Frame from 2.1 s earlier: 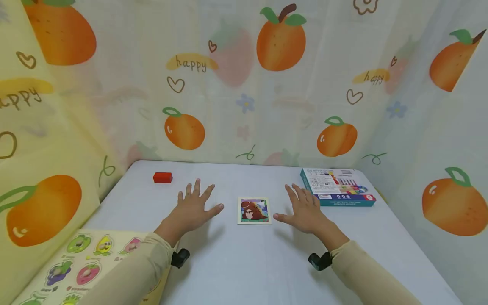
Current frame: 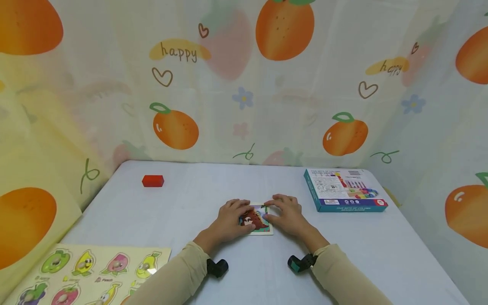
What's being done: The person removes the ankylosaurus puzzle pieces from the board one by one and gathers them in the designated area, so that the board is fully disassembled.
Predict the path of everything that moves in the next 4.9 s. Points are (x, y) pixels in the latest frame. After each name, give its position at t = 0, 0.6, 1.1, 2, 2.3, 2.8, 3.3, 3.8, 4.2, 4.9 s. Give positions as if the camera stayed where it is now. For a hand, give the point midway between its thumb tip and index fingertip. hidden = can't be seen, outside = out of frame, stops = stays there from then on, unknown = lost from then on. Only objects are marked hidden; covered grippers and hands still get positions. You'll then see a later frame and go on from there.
white and green corner puzzle piece: (264, 211) (264, 211) (264, 210) (265, 210) (264, 210) (263, 210) (264, 209) (262, 207) (265, 207) (295, 220)
right hand: (259, 209) (260, 211) (259, 210) (260, 211) (259, 211) (260, 210) (260, 210) (258, 209) (261, 209) (293, 221)

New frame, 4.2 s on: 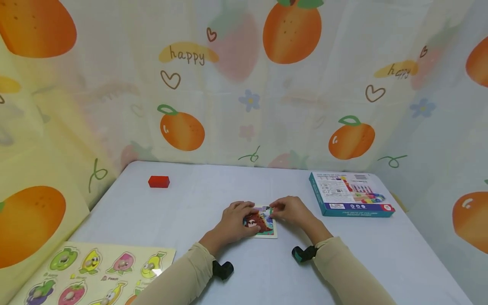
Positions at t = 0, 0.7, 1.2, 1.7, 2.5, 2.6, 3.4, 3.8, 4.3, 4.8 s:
white and green corner puzzle piece: (270, 210) (300, 223) (291, 223) hidden hidden hidden (292, 223) (292, 223) hidden hidden
blue and brown edge puzzle piece: (268, 222) (268, 222) (268, 222) (268, 222) (269, 220) (269, 219) (295, 242) stops
right hand: (265, 212) (298, 224) (289, 224) (267, 221) (266, 220) (266, 220) (292, 241) (293, 246) (270, 230) (265, 232)

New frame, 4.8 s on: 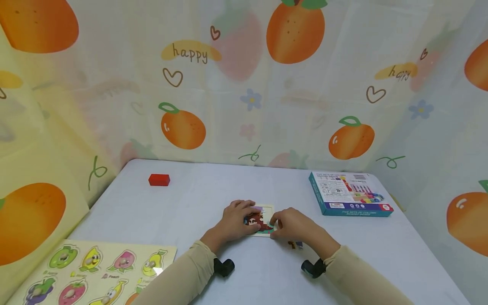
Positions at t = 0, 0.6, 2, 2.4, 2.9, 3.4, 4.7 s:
teal corner puzzle piece with brown tail: (269, 229) (275, 231) (300, 266) stops
right hand: (266, 230) (272, 233) (265, 214) (260, 212) (260, 211) stops

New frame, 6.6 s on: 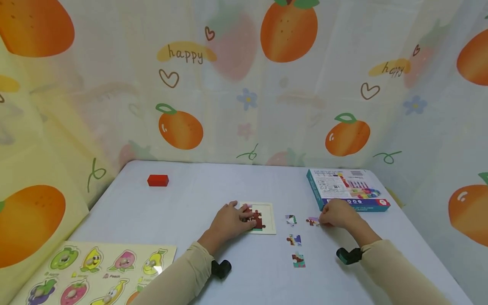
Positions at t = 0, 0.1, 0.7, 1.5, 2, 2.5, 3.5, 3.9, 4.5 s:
brown center puzzle piece: (258, 217) (258, 217) (257, 216) (258, 216) (264, 211) (315, 241) hidden hidden hidden

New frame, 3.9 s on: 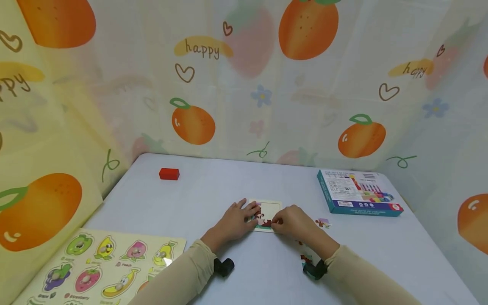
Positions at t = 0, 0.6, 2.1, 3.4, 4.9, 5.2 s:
brown and green edge puzzle piece: (267, 225) (267, 222) (335, 267) hidden (336, 268) (336, 268)
pink and brown corner puzzle piece: (258, 206) (258, 206) (258, 206) (257, 208) (342, 227) (344, 227)
right hand: (267, 225) (268, 224) (337, 269) (256, 204) (335, 225) (339, 226)

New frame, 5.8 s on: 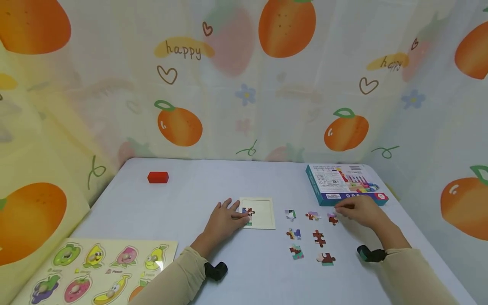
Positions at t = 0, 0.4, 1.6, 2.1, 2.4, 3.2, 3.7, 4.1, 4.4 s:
dinosaur face puzzle piece: (249, 212) (249, 212) (249, 208) (324, 228) (339, 239) (342, 239) (342, 239) (342, 239) hidden
teal corner puzzle piece with dinosaur foot: (249, 223) (249, 223) (249, 223) (249, 223) (249, 223) (249, 223) (248, 220) (252, 218) (283, 221)
right hand: (329, 211) (277, 207) (252, 209) (324, 230) (339, 240) (255, 217) (246, 219) (252, 217) (281, 221)

